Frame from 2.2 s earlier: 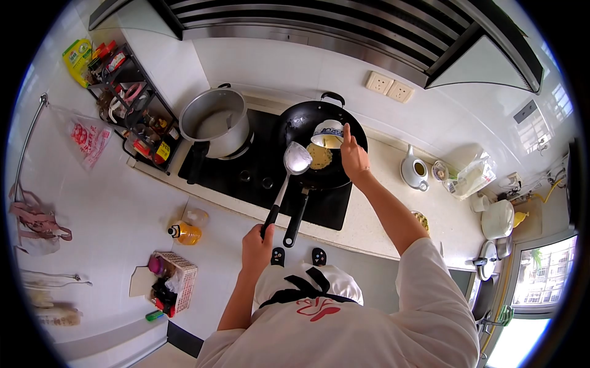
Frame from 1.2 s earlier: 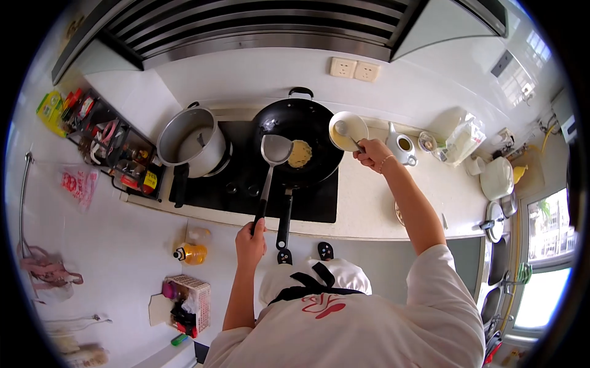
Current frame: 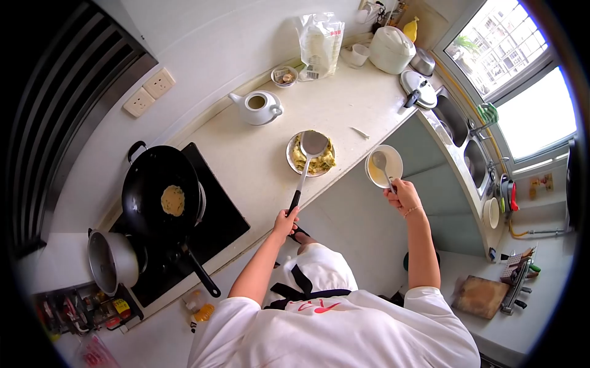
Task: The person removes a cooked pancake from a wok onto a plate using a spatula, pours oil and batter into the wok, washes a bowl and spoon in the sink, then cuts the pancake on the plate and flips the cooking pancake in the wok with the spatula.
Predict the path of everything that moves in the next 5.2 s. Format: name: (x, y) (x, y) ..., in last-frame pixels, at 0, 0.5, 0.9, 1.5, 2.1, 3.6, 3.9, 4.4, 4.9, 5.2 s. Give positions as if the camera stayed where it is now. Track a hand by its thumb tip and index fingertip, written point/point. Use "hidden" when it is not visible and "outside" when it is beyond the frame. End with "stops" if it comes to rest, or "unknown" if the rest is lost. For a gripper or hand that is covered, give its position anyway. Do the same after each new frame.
white bowl with blue pattern: (383, 166) (358, 162) (362, 172) (358, 179) (313, 173) (200, 216) (170, 237) (139, 229) (126, 230) (127, 226)
metal spoon: (384, 171) (361, 169) (363, 177) (360, 185) (316, 179) (205, 218) (174, 238) (146, 219) (129, 225) (130, 223)
metal spatula with black handle: (304, 172) (302, 176) (301, 177) (301, 180) (283, 188) stops
left hand: (298, 208)/(294, 213) (296, 215)/(283, 211) (280, 209)/(276, 206) (286, 215)/(277, 210) (198, 272)/(183, 275) (175, 268)/(175, 260) (165, 254)/(172, 244) (145, 248)/(138, 238) (126, 242)/(118, 225) (120, 230)/(115, 217)
right hand: (393, 182)/(389, 189) (372, 178)/(369, 188) (374, 189)/(370, 196) (369, 196)/(365, 201) (327, 186)/(325, 195) (219, 217)/(224, 232) (186, 233)/(194, 245) (160, 217)/(161, 218) (148, 226)/(140, 223) (146, 223)/(136, 220)

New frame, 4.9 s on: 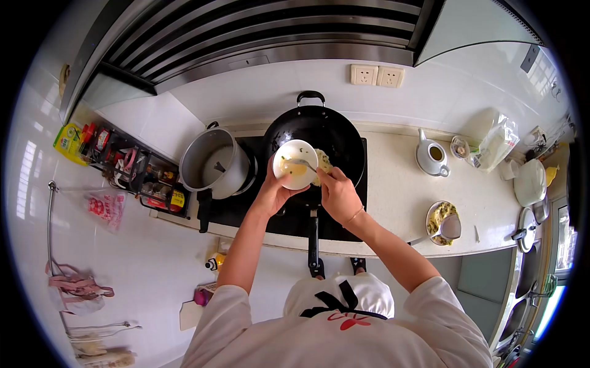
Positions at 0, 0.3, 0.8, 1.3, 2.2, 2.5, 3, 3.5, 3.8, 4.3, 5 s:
white bowl with blue pattern: (295, 164) (298, 162) (309, 156) (311, 156) (314, 157) (309, 154) (305, 156) (307, 159) stops
metal spoon: (306, 164) (310, 164) (312, 171) (331, 172) (325, 160) (335, 171) (322, 169) (318, 170) (330, 173) (330, 175) (315, 170)
left hand: (291, 175)/(285, 152) (292, 160)/(286, 143) (305, 159)/(299, 138) (321, 158)/(307, 141) (315, 147)/(305, 145) (311, 145)/(300, 144) (305, 149)/(295, 146) (312, 158)/(300, 145) (310, 159)/(297, 146) (309, 156)/(294, 146) (300, 157)/(292, 151)
right hand: (325, 181)/(319, 171) (326, 178)/(320, 167) (326, 183)/(319, 177) (340, 182)/(339, 178) (335, 170)/(335, 168) (342, 177)/(340, 177) (333, 178)/(332, 178) (329, 177)/(326, 178) (338, 180)/(335, 180) (337, 181)/(336, 183) (325, 181)/(324, 182)

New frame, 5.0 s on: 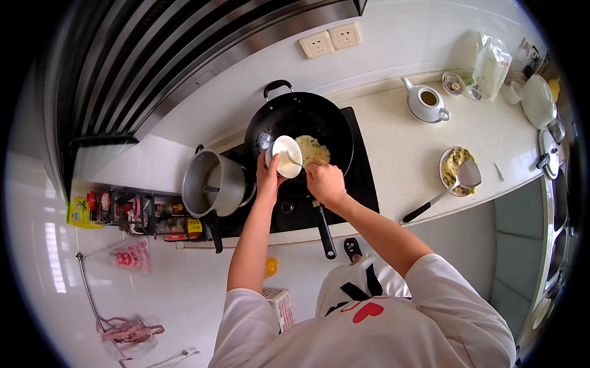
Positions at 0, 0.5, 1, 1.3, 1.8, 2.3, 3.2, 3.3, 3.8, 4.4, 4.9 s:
white bowl with blue pattern: (285, 156) (271, 160) (291, 177) (290, 189) (244, 218) (237, 241) (251, 246) (254, 246) (310, 238) (536, 228) (564, 200)
metal spoon: (296, 162) (317, 157) (311, 162) (303, 202) (254, 234) (241, 255) (255, 259) (259, 259) (323, 257) (540, 246) (569, 207)
black wok with long handle: (299, 140) (299, 140) (299, 140) (299, 140) (299, 140) (301, 144) (297, 154) (297, 154) (299, 151) (299, 151) hidden
left hand: (277, 154)/(271, 150) (269, 156)/(256, 155) (269, 183)/(286, 174) (265, 203)/(287, 184) (217, 233)/(241, 214) (211, 255)/(234, 235) (224, 257)/(247, 241) (227, 257)/(251, 242) (277, 249)/(306, 232) (543, 232)/(537, 234) (569, 194)/(566, 199)
right hand: (310, 170)/(310, 171) (329, 161)/(333, 165) (330, 164)/(332, 167) (309, 206)/(313, 186) (320, 226)/(309, 230) (313, 235)/(319, 241) (316, 246)/(329, 253) (316, 247)/(328, 250) (432, 263)/(433, 265) (492, 325)/(488, 325) (559, 259)/(558, 260)

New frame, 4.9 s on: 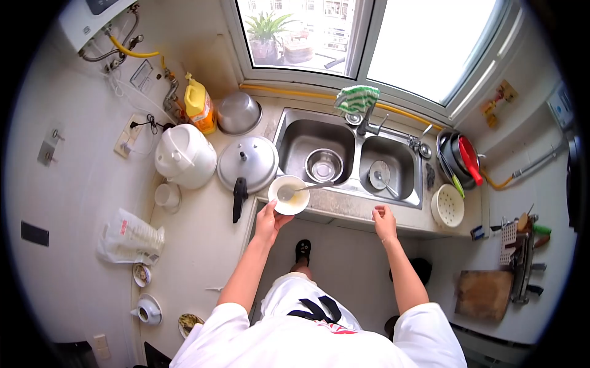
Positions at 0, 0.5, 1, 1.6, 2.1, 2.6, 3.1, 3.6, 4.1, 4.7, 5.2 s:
white bowl with blue pattern: (289, 195) (308, 151) (312, 147) (305, 149) (303, 153) (303, 153) (303, 153) (303, 153) (303, 153) hidden hidden
metal spoon: (302, 189) (318, 150) (319, 145) (312, 144) (311, 146) (311, 146) (311, 146) (311, 146) (311, 146) hidden hidden
metal faucet lever: (382, 123) (382, 110) (380, 117) hidden hidden (384, 121) (384, 121) (385, 118) hidden hidden hidden
left hand: (274, 200)/(283, 200) (300, 147)/(305, 153) (305, 144)/(309, 149) (301, 149)/(304, 152) (306, 147)/(311, 150) (323, 130)/(326, 132) (313, 123)/(315, 125) (347, 174)/(338, 168) (309, 176)/(303, 167) outside outside
right hand: (375, 212)/(377, 210) (382, 132)/(381, 121) (380, 134)/(381, 122) (320, 129)/(317, 130) (324, 130)/(322, 134) (321, 131)/(321, 129) (379, 115)/(387, 126) (372, 155)/(371, 147) (354, 150)/(355, 132) (278, 202)/(271, 187) (194, 255)/(186, 247)

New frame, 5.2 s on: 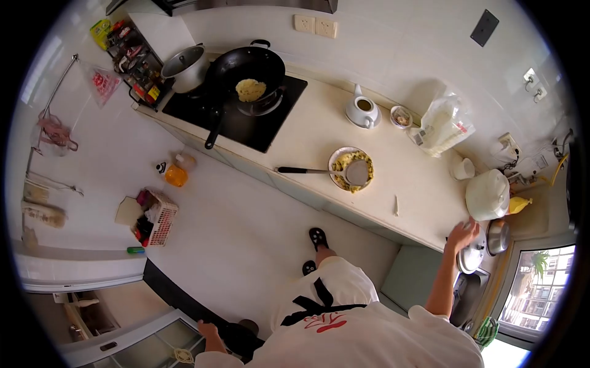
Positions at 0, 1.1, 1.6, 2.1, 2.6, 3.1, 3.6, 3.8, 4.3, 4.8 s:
metal spatula with black handle: (324, 171) (324, 171) (324, 171) (324, 176) (327, 177) (367, 199) (353, 197) (344, 162) (335, 134) (337, 138)
left hand: (207, 323)/(203, 321) (157, 185)/(159, 180) (177, 171)/(175, 168) (167, 179)/(168, 178) (172, 177)/(171, 175) (193, 136)/(192, 146) (211, 125)/(214, 134) (221, 128)/(220, 134) (213, 109)/(205, 119) (214, 108)/(205, 119)
right hand: (464, 223)/(472, 217) (350, 146)/(357, 145) (319, 245)/(325, 246) (282, 165)/(284, 176) (290, 167)/(289, 177) (309, 208)/(309, 206) (319, 209)/(306, 220) (313, 186)/(303, 197) (301, 162)/(295, 178) (303, 164)/(295, 179)

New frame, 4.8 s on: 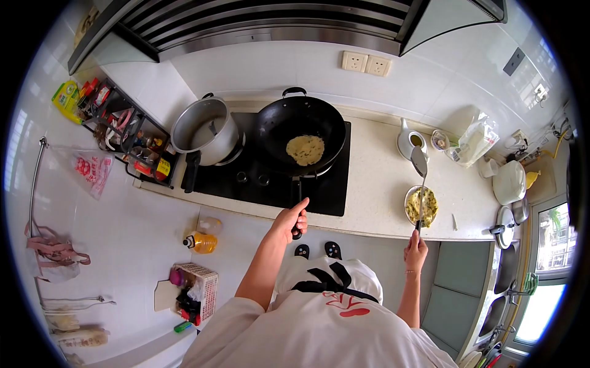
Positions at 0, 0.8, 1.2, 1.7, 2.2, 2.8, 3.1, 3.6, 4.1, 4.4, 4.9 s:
metal spatula with black handle: (422, 191) (408, 194) (407, 194) (404, 185) (364, 166) (335, 163) (323, 158) (317, 157) (319, 156) stops
left hand: (309, 198)/(300, 214) (301, 201)/(291, 215) (302, 210)/(290, 221) (303, 211)/(291, 221) (307, 215)/(300, 225) (309, 212)/(303, 225) (312, 210)/(310, 222) stops
right hand: (416, 231)/(411, 246) (407, 232)/(405, 242) (404, 232)/(404, 239) (403, 226)/(399, 236) (383, 203)/(379, 206) (343, 157)/(354, 164) (329, 151)/(331, 147) (324, 155)/(329, 155) (328, 167)/(328, 164) (329, 166)/(328, 164) (334, 173)/(334, 174)

